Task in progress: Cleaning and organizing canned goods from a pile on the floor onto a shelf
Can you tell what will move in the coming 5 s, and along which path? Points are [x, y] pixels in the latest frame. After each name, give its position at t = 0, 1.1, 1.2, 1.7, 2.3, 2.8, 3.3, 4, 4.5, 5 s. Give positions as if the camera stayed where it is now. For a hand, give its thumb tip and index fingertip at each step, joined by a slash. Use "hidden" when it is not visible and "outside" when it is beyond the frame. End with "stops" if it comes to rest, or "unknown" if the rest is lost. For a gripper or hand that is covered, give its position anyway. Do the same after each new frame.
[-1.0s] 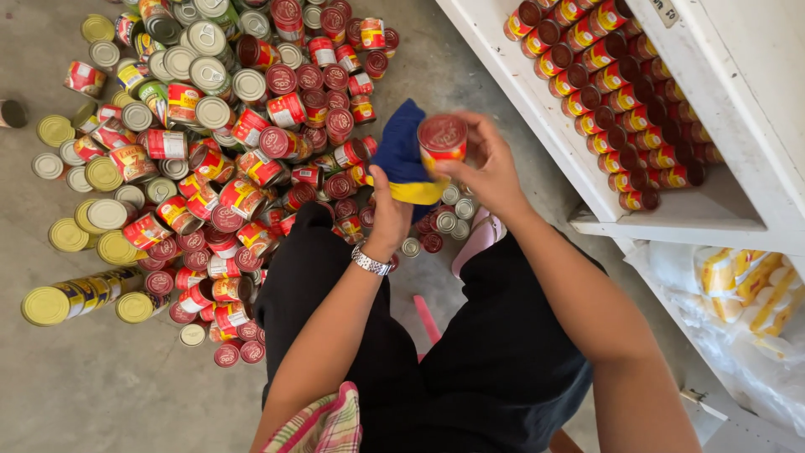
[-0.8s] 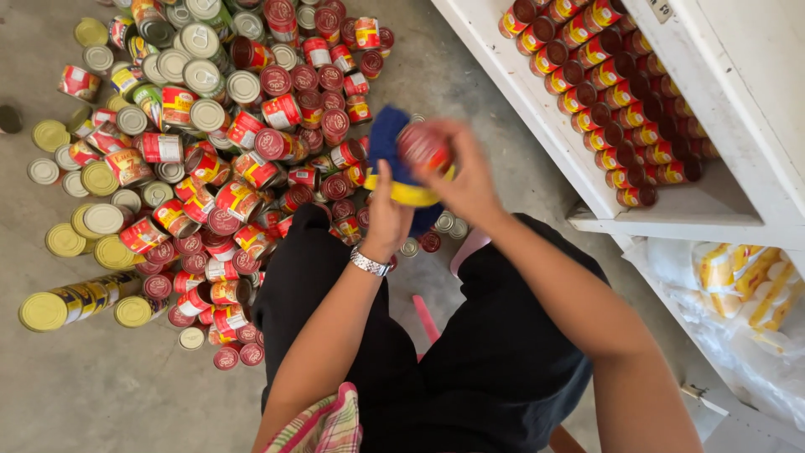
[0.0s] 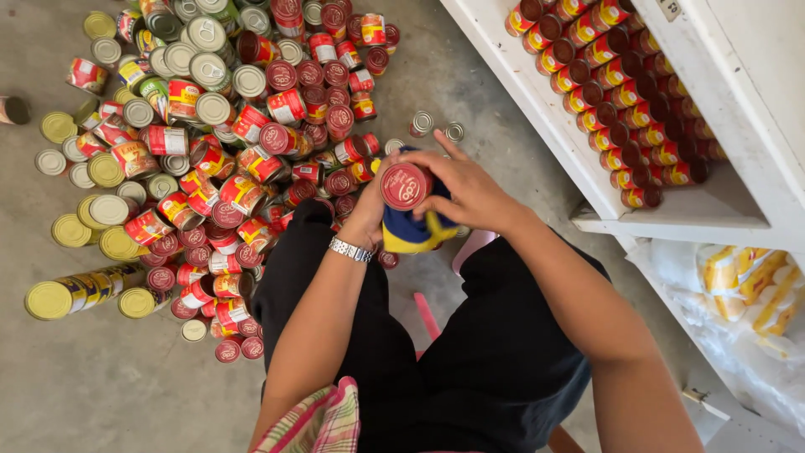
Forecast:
red and yellow can: [406, 189] [422, 170] [421, 174] [393, 170] [432, 166] [422, 177] [391, 164] [396, 162] [425, 167] [482, 136]
blue and yellow cloth: [409, 220] [392, 162] [399, 177] [370, 173] [398, 142] [394, 154] [363, 162] [374, 160] [387, 149] [418, 170]
left hand: [392, 151]/[415, 167] [407, 168]/[404, 138] [407, 162]/[406, 139] [363, 148]/[372, 150] [425, 178]/[406, 122] [411, 166]/[382, 130] [351, 140]/[354, 131] [381, 152]/[381, 141] [398, 138]/[396, 137] [403, 125]/[406, 134]
right hand: [412, 213]/[403, 157] [422, 186]/[415, 140] [421, 182]/[405, 143] [405, 193]/[398, 158] [423, 193]/[440, 145] [416, 199]/[413, 157] [396, 196]/[387, 191] [396, 187]/[377, 173] [414, 189]/[418, 139] [501, 132]/[476, 106]

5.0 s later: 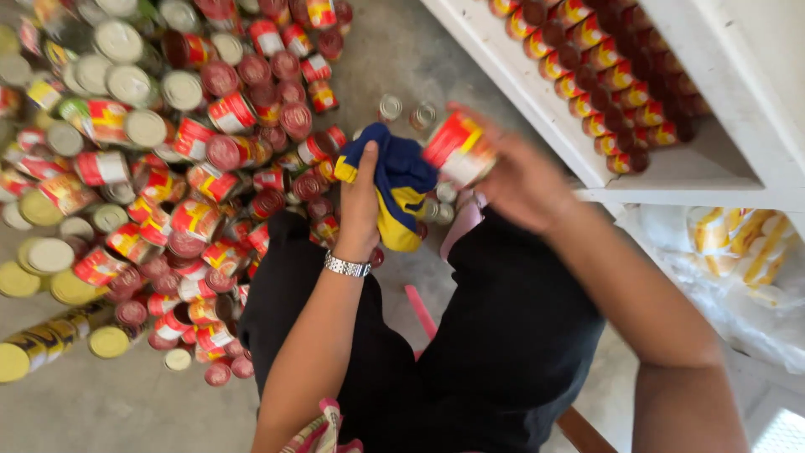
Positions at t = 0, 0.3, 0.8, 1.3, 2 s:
red and yellow can: [462, 147] [535, 94] outside outside hidden
blue and yellow cloth: [392, 179] [416, 143] [412, 139] [398, 138] [383, 137]
left hand: [372, 131]/[377, 136] [405, 121]/[414, 107] [394, 122]/[402, 115] [372, 123]/[383, 118] [354, 123]/[368, 117]
right hand: [484, 146]/[454, 110] [550, 100]/[536, 56] [596, 11]/outside outside outside

